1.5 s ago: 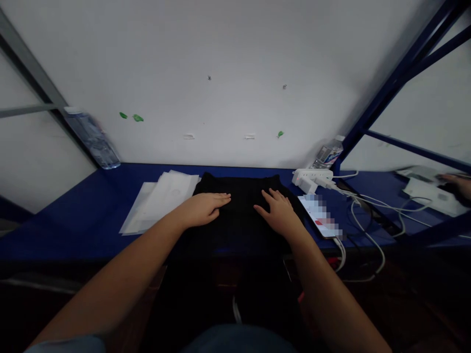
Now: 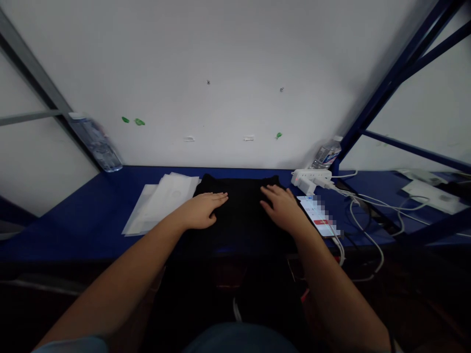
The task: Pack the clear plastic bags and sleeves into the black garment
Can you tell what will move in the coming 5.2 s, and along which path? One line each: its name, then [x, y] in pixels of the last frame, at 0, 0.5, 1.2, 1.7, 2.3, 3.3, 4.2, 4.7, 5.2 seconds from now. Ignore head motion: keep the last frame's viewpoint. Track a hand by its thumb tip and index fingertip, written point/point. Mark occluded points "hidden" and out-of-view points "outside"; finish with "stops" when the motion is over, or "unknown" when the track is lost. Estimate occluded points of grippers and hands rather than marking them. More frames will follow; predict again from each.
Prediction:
left hand: [212, 214]/[230, 197] [201, 201]/[220, 188] [206, 191]/[207, 180] [203, 186]/[206, 179] [167, 213]/[178, 221] [208, 185]/[208, 187] [233, 206]/[230, 188] stops
right hand: [265, 201]/[264, 187] [266, 202]/[255, 192] [248, 192]/[251, 180] [251, 189]/[249, 178] [274, 234]/[257, 232] [265, 183]/[262, 181] [243, 204]/[243, 186] [240, 204]/[239, 187] [240, 205]/[239, 188]

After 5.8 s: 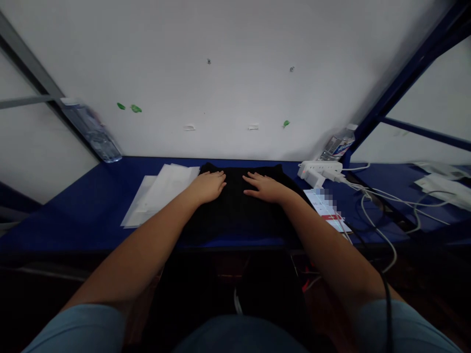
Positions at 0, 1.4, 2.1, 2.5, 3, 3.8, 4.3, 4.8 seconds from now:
left hand: [225, 184]/[227, 176] [224, 240]/[247, 208] unknown
right hand: [243, 193]/[242, 177] [251, 190]/[249, 178] [256, 198]/[242, 185] [250, 177]/[252, 187] [252, 179]/[255, 187] [251, 172]/[255, 178] [242, 187]/[236, 177] [254, 195]/[246, 180]

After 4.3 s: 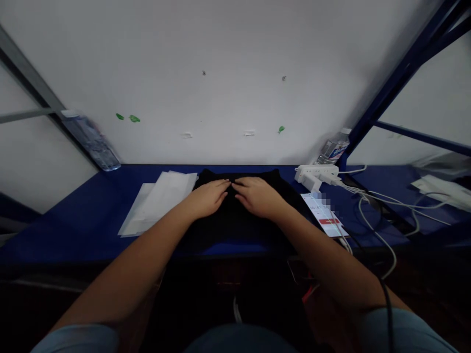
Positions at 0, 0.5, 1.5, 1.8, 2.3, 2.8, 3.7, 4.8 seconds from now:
left hand: [226, 192]/[230, 183] [228, 200]/[218, 183] [229, 196]/[231, 189] [228, 197]/[229, 189] [223, 194]/[216, 183] [214, 188]/[216, 181] [225, 196]/[228, 187] [214, 193]/[216, 191]
right hand: [238, 194]/[233, 183] [252, 201]/[243, 186] [293, 190]/[291, 178] [287, 190]/[285, 181] [276, 186]/[279, 180] [249, 178]/[244, 170] [255, 175]/[256, 174] [262, 184]/[269, 162]

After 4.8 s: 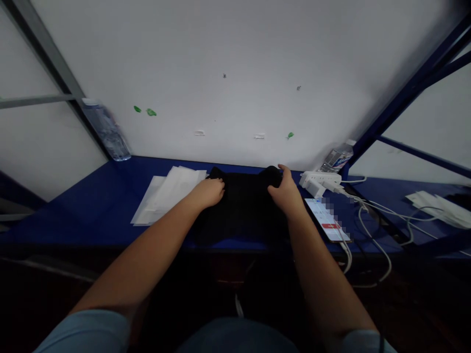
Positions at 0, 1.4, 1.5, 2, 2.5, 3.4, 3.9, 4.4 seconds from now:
clear plastic bag: [180, 187] [180, 187] [180, 187] [184, 184] [185, 182] stops
left hand: [222, 191]/[223, 189] [226, 194]/[230, 184] [222, 193]/[227, 184] [199, 189]/[195, 187] [200, 189]/[195, 190] [201, 185]/[201, 184] [197, 187]/[199, 186] [195, 185]/[195, 189]
right hand: [271, 186]/[278, 165] [234, 208]/[233, 184] [234, 208]/[232, 185] [236, 204]/[231, 186] [238, 203]/[233, 186] [241, 201]/[232, 187] stops

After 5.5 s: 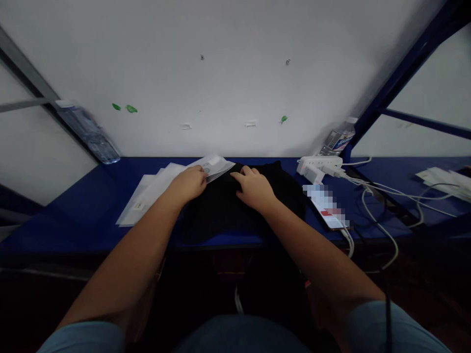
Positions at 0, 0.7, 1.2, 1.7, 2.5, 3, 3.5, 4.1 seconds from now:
clear plastic bag: [210, 169] [220, 167] [212, 168] stops
left hand: [205, 180]/[207, 181] [227, 179]/[224, 181] [230, 181]/[231, 177] [228, 173]/[229, 172] [229, 173]/[230, 173] [233, 177]/[232, 175] [234, 170]/[236, 166] [234, 165]/[236, 163]
right hand: [240, 189]/[232, 175] [252, 168]/[252, 164] [242, 180]/[238, 174] [235, 181]/[237, 174] [232, 186]/[229, 181] [247, 174]/[246, 167] [247, 174]/[244, 162] [246, 173]/[241, 164]

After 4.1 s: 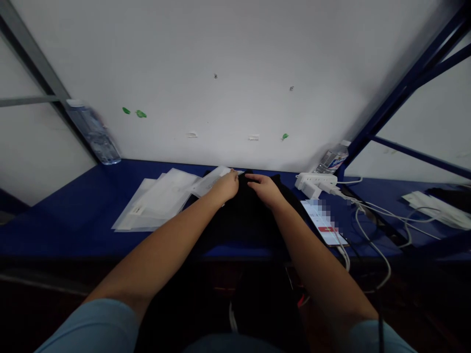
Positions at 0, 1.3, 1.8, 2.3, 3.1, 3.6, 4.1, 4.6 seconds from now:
clear plastic bag: [215, 180] [221, 177] [220, 179] [220, 178] [229, 179] [227, 180] [234, 185] [236, 186]
left hand: [236, 176]/[238, 174] [236, 182]/[236, 179] [236, 185]/[239, 186] [237, 182]/[239, 185] [242, 180]/[239, 173] [245, 181]/[244, 174] [249, 189]/[248, 184] [225, 206]/[241, 189]
right hand: [248, 184]/[244, 175] [250, 188]/[243, 178] [250, 185]/[253, 174] [248, 183]/[243, 180] [243, 191]/[238, 184] [246, 188]/[243, 183] [252, 183]/[253, 183] [251, 185]/[247, 190]

